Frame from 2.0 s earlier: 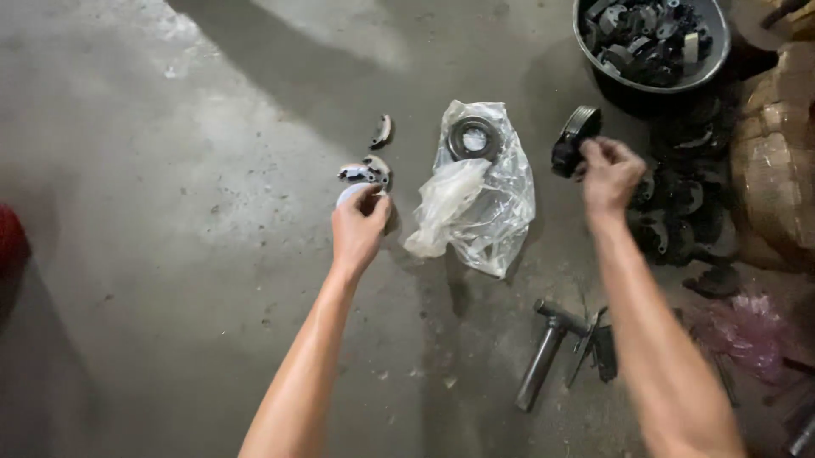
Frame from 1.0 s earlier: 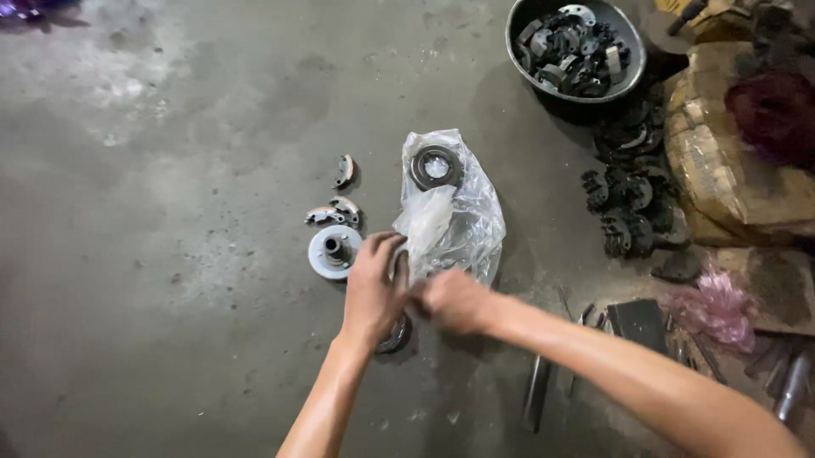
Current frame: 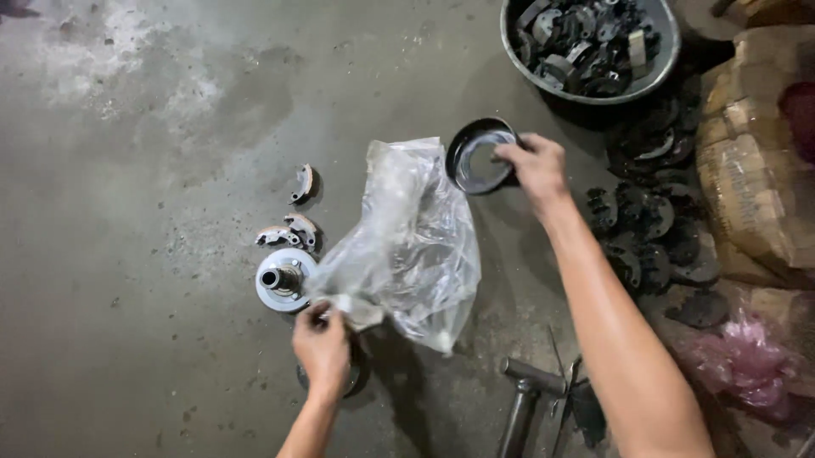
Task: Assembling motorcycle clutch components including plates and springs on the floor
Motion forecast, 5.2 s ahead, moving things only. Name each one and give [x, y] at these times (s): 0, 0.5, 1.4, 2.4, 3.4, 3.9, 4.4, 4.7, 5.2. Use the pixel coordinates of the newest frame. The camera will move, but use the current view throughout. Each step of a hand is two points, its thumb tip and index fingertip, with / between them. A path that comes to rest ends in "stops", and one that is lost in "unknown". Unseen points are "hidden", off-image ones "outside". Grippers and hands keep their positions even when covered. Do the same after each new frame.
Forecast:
clear plastic bag: [405, 248] [393, 208] [347, 201] [366, 170] [382, 198] stops
black metal cup cover: [483, 156] [419, 215] [444, 159] stops
black-handled pick tool: [586, 410] hidden hidden hidden [499, 381] [361, 400] [362, 397] [394, 376] [367, 408]
left hand: [340, 315]/[330, 308] [395, 282]/[373, 273] [275, 432]/[246, 387] outside/[271, 401] [357, 407]/[302, 356] [344, 407]/[311, 344] [356, 390]/[340, 374] [350, 381]/[342, 379] [351, 382]/[343, 380]
right hand: [500, 153]/[498, 146] [436, 207]/[445, 211] [357, 321]/[359, 299] [395, 262]/[397, 253] [486, 401]/[492, 372] [366, 404]/[359, 391] [366, 400]/[362, 386] [375, 389]/[371, 376] [358, 393]/[363, 385]

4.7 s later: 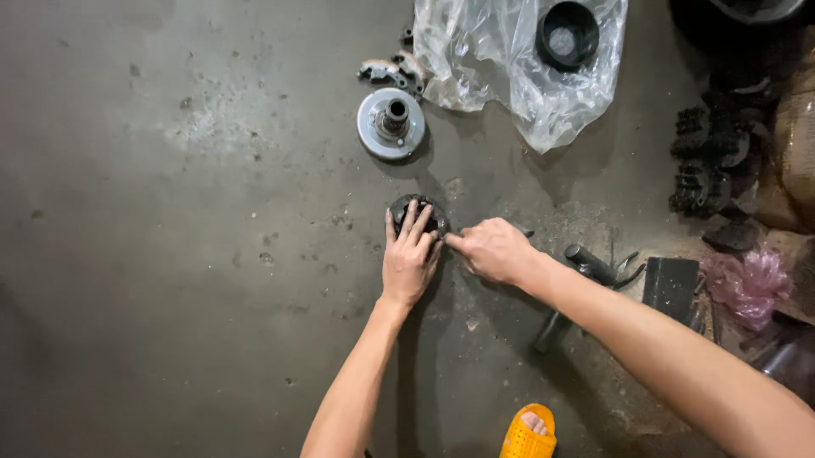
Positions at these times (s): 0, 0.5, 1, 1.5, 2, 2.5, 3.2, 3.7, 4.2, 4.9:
black clutch hub plate: [419, 221] [418, 223] [415, 229] [424, 227] [424, 244] [424, 244] [430, 247] [430, 245] [425, 245] [435, 227]
black-handled pick tool: [490, 240] [464, 264] [480, 252] [480, 258] [498, 239] [488, 235] [442, 224] [498, 234] [502, 250] [475, 269]
left hand: [441, 239]/[436, 235] [440, 241]/[436, 237] [348, 222]/[349, 216] [445, 248]/[403, 203] [424, 280]/[406, 220] [427, 279]/[406, 221] [420, 230]/[410, 222] [416, 228]/[412, 221] [346, 221]/[348, 209] [434, 265]/[427, 196]
right hand: [461, 251]/[455, 240] [452, 250]/[450, 246] [475, 264]/[472, 265] [476, 267]/[473, 265] [449, 240]/[449, 233] [439, 235]/[441, 230] [440, 232]/[436, 229] [488, 242]/[487, 236] [500, 260]/[496, 259] [469, 272]/[463, 259]

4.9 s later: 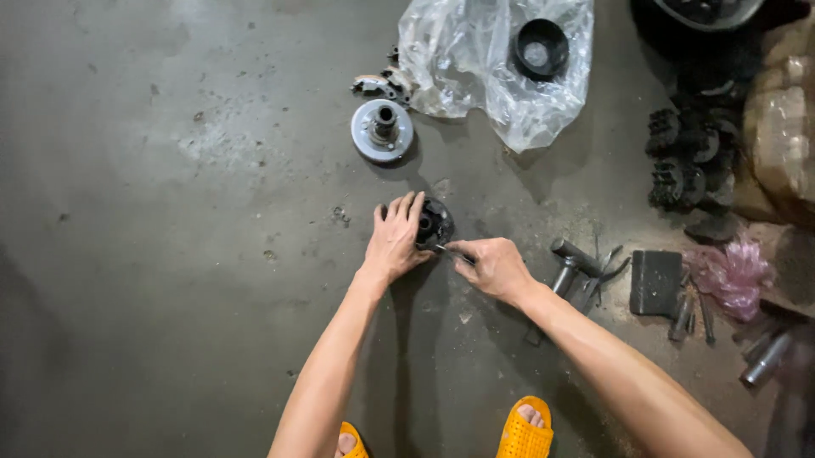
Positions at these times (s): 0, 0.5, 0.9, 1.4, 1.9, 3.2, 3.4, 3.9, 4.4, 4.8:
black clutch hub plate: [428, 225] [423, 224] [423, 224] [425, 224] [426, 225] [427, 225] [420, 233] stops
black-handled pick tool: [462, 256] [472, 233] [469, 215] [445, 275] [502, 222] [517, 242] stops
steel hammer: [567, 272] [567, 272] [567, 272] [567, 272] [567, 272] [535, 259] [463, 233] [443, 245] [462, 303] [467, 323]
left hand: [428, 260]/[418, 194] [408, 254]/[404, 208] [409, 250]/[405, 208] [409, 252]/[405, 210] [410, 253]/[411, 250] [438, 255]/[410, 204] [437, 261]/[404, 207] [434, 268]/[404, 213] [426, 269]/[404, 208] [379, 252]/[377, 237]
right hand: [459, 262]/[453, 250] [432, 259]/[427, 245] [436, 250]/[427, 245] [423, 257]/[422, 255] [490, 226]/[504, 199] [520, 273]/[525, 267] [470, 267]/[472, 234] [451, 272]/[448, 239] [476, 319]/[462, 295] [473, 268]/[471, 258]

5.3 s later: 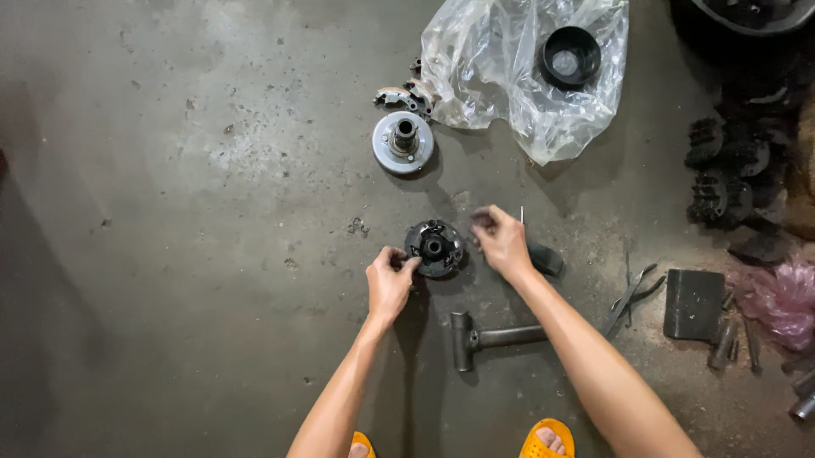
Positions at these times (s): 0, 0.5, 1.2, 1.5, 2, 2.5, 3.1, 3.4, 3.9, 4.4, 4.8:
black ring of clutch shoes: hidden hidden hidden hidden hidden [436, 241] [338, 281] [324, 284] stops
steel hammer: [485, 338] [485, 338] [485, 338] [486, 338] [481, 257] [522, 233] [580, 239] stops
small black washer: [476, 221] [424, 192] hidden hidden hidden hidden hidden hidden hidden hidden hidden
left hand: [419, 260]/[407, 259] [387, 275]/[386, 272] [440, 278]/[399, 236] [446, 276]/[437, 217] [458, 267]/[431, 218] [449, 267]/[413, 217] [365, 304]/[316, 262] [412, 280]/[403, 249] [437, 267]/[434, 254] [435, 259]/[434, 244] [439, 254]/[438, 246]
right hand: [472, 231]/[472, 224] [420, 200]/[420, 199] [495, 323]/[495, 296] [509, 346]/[504, 328] [490, 290]/[489, 259] [517, 259]/[527, 232] [501, 253]/[496, 236] [461, 261]/[463, 258] [461, 284]/[455, 282] [456, 274]/[455, 263] [460, 268]/[461, 262]

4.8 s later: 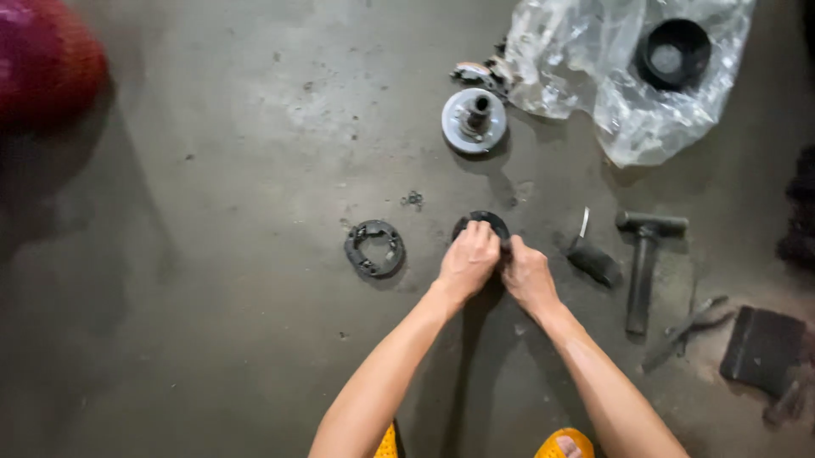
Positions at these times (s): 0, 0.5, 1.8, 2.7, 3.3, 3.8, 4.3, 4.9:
clear plastic bag: [624, 70] [624, 70] [623, 39] [640, 51] [616, 64] stops
black clutch hub plate: [481, 234] [480, 227] [464, 218] [467, 218] [470, 220] [467, 225] [466, 231] [461, 235]
silver curved clutch shoe: hidden hidden [504, 40] [527, 22] [471, 59] [508, 87] [539, 201] [485, 268]
left hand: [491, 242]/[491, 234] [489, 233]/[489, 232] [467, 236]/[468, 227] [465, 243]/[467, 231] [466, 244]/[470, 229] [461, 248]/[468, 232] [461, 243]/[464, 223] [474, 271]/[482, 258]
right hand: [508, 261]/[510, 254] [507, 245]/[513, 246] [524, 101]/[509, 82] [527, 34]/[547, 13] [476, 75]/[481, 55] [512, 100]/[517, 81] [550, 215]/[556, 197] [498, 266]/[494, 257]

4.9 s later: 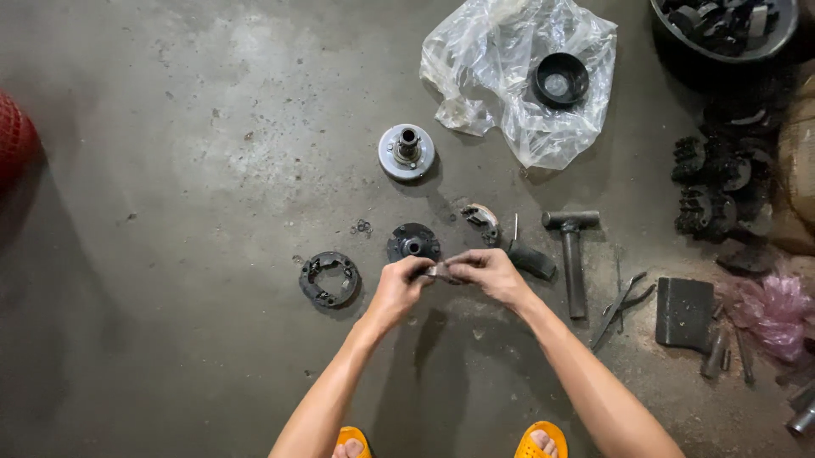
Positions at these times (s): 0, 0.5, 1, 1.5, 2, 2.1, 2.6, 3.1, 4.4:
silver curved clutch shoe: [439, 271] [447, 255] [441, 255] [447, 258] [424, 281] hidden hidden hidden hidden
silver curved clutch shoe: [479, 218] [479, 218] [479, 218] [479, 218] [478, 209] [478, 216] [455, 267] [470, 259] [447, 267]
left hand: [431, 277]/[436, 264] [424, 262]/[411, 245] [422, 257]/[412, 249] [423, 257]/[412, 248] [431, 245]/[424, 223] [442, 248]/[438, 239] [444, 274]/[442, 246] [420, 256]/[418, 242] [427, 254]/[420, 238]
right hand: [452, 268]/[447, 262] [444, 269]/[442, 244] [439, 269]/[441, 244] [451, 276]/[455, 258] [474, 222]/[485, 207] [466, 235]/[471, 219] [465, 273]/[465, 260] [463, 270]/[464, 245] [444, 278]/[443, 253]

